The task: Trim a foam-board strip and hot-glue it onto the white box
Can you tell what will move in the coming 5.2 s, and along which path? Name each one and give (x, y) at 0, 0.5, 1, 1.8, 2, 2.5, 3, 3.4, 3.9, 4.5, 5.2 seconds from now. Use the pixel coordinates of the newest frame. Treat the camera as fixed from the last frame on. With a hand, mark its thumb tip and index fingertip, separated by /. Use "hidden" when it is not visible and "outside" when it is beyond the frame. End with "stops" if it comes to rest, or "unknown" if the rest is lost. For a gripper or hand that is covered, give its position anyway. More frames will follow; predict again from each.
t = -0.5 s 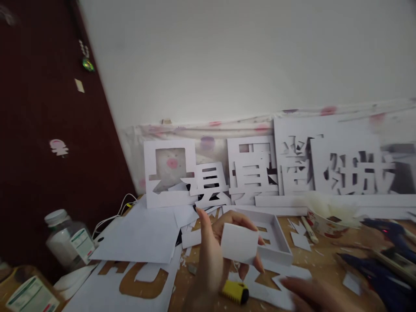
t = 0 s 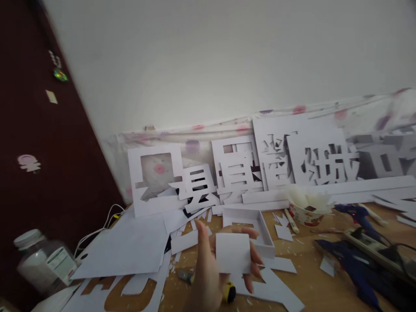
small white foam-board strip: (233, 253) (263, 278) (277, 245) (281, 250) (282, 251) (282, 251) (282, 252) (283, 252) (281, 250) stops
left hand: (202, 215)/(255, 236) (252, 251)/(259, 248) (259, 241)/(263, 236) (275, 246)/(278, 245) (275, 246)/(277, 245) (275, 245)/(278, 245) (276, 245)/(277, 245) (276, 245)/(276, 245) (276, 244)/(274, 247) (275, 246)/(275, 247) (270, 248)/(273, 240)

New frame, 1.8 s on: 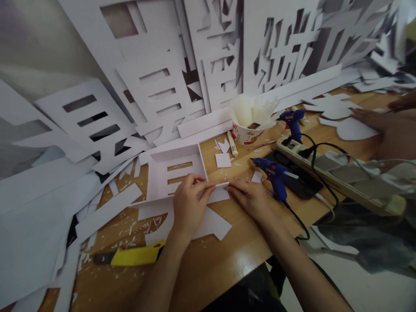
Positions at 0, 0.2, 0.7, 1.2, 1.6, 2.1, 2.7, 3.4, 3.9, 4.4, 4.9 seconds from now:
right hand: (226, 187)/(225, 185) (225, 187)/(226, 186) (224, 188)/(226, 186) (224, 188)/(226, 188) (224, 188)/(226, 189) (224, 188)/(225, 186) (224, 182)/(226, 190) (221, 186)/(220, 184) (221, 186)/(221, 186) (221, 187)/(222, 189) (245, 175)/(238, 177)

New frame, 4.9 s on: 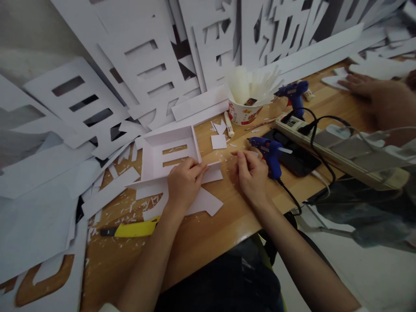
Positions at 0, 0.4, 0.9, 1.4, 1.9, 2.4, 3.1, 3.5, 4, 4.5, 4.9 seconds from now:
small white foam-board strip: (211, 166) (212, 166) (189, 196) (122, 217) (110, 245) (191, 179) (206, 168) (203, 169) (206, 169) (211, 166) (211, 166)
left hand: (206, 166)/(206, 168) (208, 166)/(208, 170) (171, 183)/(183, 189) (104, 223)/(124, 222) (114, 228)/(139, 205) (168, 187)/(176, 195) (203, 162)/(199, 167) (194, 155)/(198, 163) (204, 166)/(205, 165) stops
right hand: (236, 152)/(231, 156) (228, 155)/(226, 157) (201, 181)/(199, 183) (129, 216)/(130, 216) (82, 256)/(88, 235) (208, 166)/(209, 163) (206, 167)/(206, 166) (207, 167)/(208, 166) (206, 167)/(207, 167) (217, 164)/(218, 162) (215, 166)/(219, 167)

